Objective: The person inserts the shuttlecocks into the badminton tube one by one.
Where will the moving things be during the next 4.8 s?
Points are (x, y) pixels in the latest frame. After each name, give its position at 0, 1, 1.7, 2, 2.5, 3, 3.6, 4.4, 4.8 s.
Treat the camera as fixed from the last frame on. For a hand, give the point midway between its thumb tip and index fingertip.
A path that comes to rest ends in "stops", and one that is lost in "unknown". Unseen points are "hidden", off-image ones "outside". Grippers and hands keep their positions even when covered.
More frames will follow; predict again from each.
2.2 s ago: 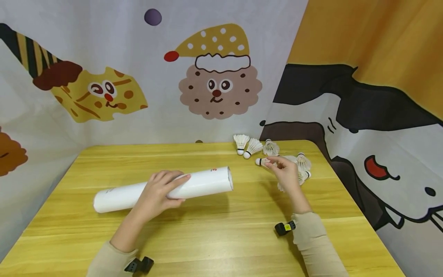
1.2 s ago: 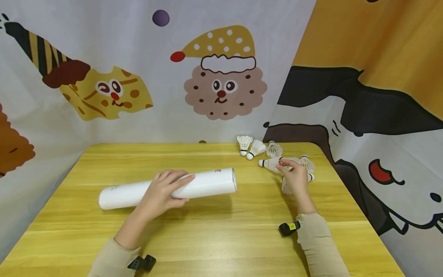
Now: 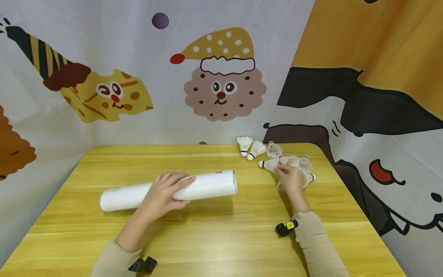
white feather shuttlecock: (269, 165) (268, 156) (258, 170) (247, 177) (238, 181) (236, 181) hidden hidden hidden
right hand: (278, 168) (277, 162) (271, 178) (260, 185) (246, 190) (238, 189) (233, 189) (254, 181) (276, 178)

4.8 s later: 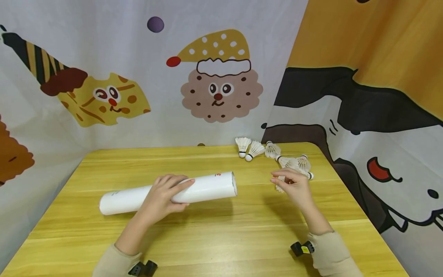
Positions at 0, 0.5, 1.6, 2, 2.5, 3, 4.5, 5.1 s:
white feather shuttlecock: (281, 184) (281, 184) (282, 182) (284, 184) (280, 186) (271, 184) (239, 189) (237, 190)
right hand: (274, 178) (286, 177) (291, 180) (292, 178) (289, 177) (283, 175) (243, 177) (236, 182)

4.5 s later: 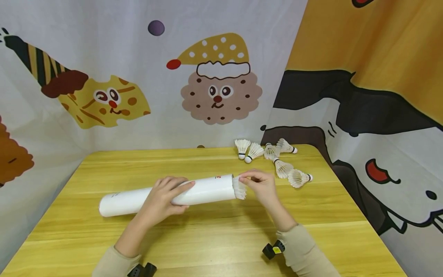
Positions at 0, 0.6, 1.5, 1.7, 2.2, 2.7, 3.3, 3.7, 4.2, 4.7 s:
right hand: (242, 179) (236, 183) (231, 184) (235, 181) (257, 168) (278, 161) (286, 162) stops

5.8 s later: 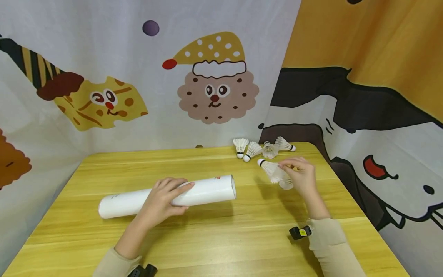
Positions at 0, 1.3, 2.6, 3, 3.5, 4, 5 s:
white feather shuttlecock: (271, 169) (240, 189) (235, 193) hidden hidden hidden hidden
right hand: (282, 165) (249, 179) (234, 185) (234, 186) (236, 185) (236, 182) (259, 148)

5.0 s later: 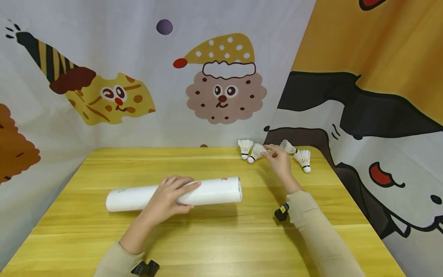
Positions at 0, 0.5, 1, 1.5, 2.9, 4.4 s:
white feather shuttlecock: (257, 152) (257, 152) (256, 153) (255, 157) (259, 160) (246, 184)
right hand: (264, 150) (265, 148) (265, 151) (265, 155) (272, 163) (255, 195)

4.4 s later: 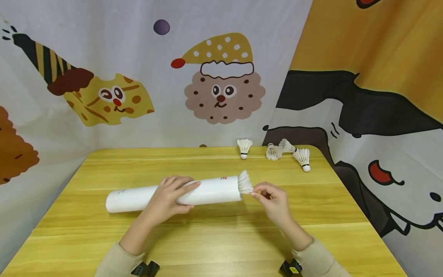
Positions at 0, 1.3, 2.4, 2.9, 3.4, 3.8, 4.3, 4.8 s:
right hand: (254, 195) (237, 193) (247, 175) (255, 154) (253, 145) (250, 143) (250, 145) (253, 148)

